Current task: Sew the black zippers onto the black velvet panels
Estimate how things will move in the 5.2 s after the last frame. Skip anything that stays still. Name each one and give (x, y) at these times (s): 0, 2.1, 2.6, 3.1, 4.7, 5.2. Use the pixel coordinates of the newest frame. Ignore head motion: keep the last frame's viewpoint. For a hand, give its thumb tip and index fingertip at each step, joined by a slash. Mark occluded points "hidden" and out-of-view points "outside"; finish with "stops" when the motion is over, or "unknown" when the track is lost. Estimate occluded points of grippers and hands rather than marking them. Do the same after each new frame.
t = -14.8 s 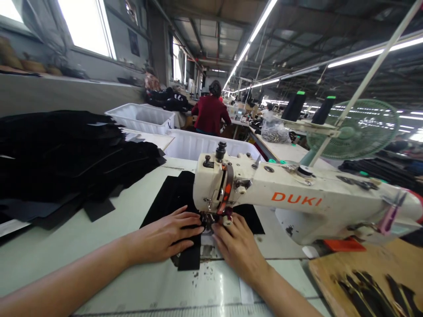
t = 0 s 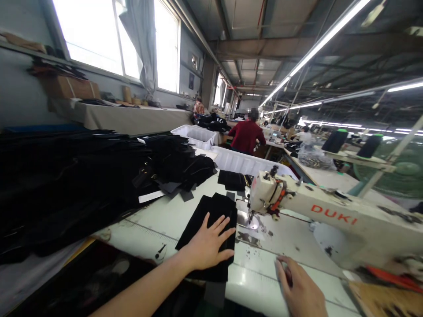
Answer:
black velvet panel with gold hardware and white label: (132, 189) (130, 188) (130, 185) (221, 240) (230, 223) (230, 223)
black zipper with gold teeth: hidden hidden hidden hidden (361, 314) (259, 262)
left hand: (236, 254)/(238, 230) (152, 192)/(149, 190) (155, 184)/(149, 187) (217, 216)/(217, 207) unknown

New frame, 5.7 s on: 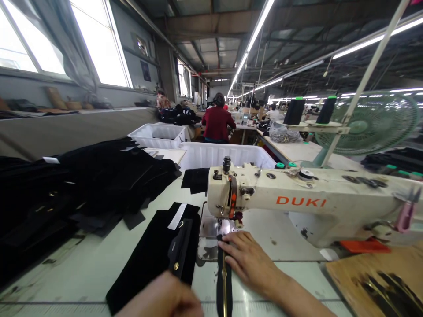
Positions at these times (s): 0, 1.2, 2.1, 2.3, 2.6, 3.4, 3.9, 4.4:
black velvet panel with gold hardware and white label: (162, 255) (192, 259) (193, 256) (193, 256) (192, 251) (190, 247) (188, 285) (188, 296)
black zipper with gold teeth: (224, 277) (225, 273) (225, 272) (225, 272) (224, 264) (225, 260) (227, 289) (241, 278)
right hand: (226, 259)/(217, 245) (227, 261)/(221, 243) (226, 262)/(221, 243) (227, 263)/(221, 243) (225, 256)/(220, 237) (231, 249)/(221, 232) (248, 290)/(227, 262) (258, 289)/(246, 284)

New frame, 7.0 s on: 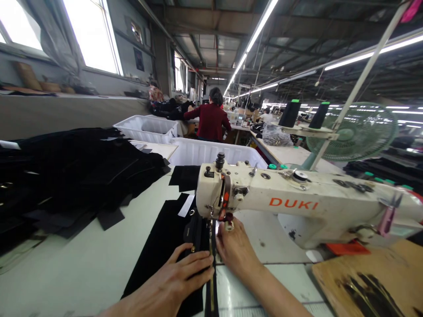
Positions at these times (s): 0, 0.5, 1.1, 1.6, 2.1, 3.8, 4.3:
black velvet panel with gold hardware and white label: (171, 255) (171, 257) (169, 260) (174, 240) (175, 223) hidden (238, 243)
black zipper with gold teeth: (211, 264) (212, 271) (210, 270) (210, 250) (210, 230) hidden (207, 249)
left hand: outside/(219, 275) outside/(222, 279) outside/(219, 279) (196, 316)/(220, 260) (196, 299)/(215, 246) (154, 216)/(151, 209) (116, 177)/(112, 177)
right hand: (221, 235)/(215, 230) (221, 230)/(217, 226) (222, 225)/(218, 217) (221, 247)/(208, 234) (222, 256)/(207, 247) unknown

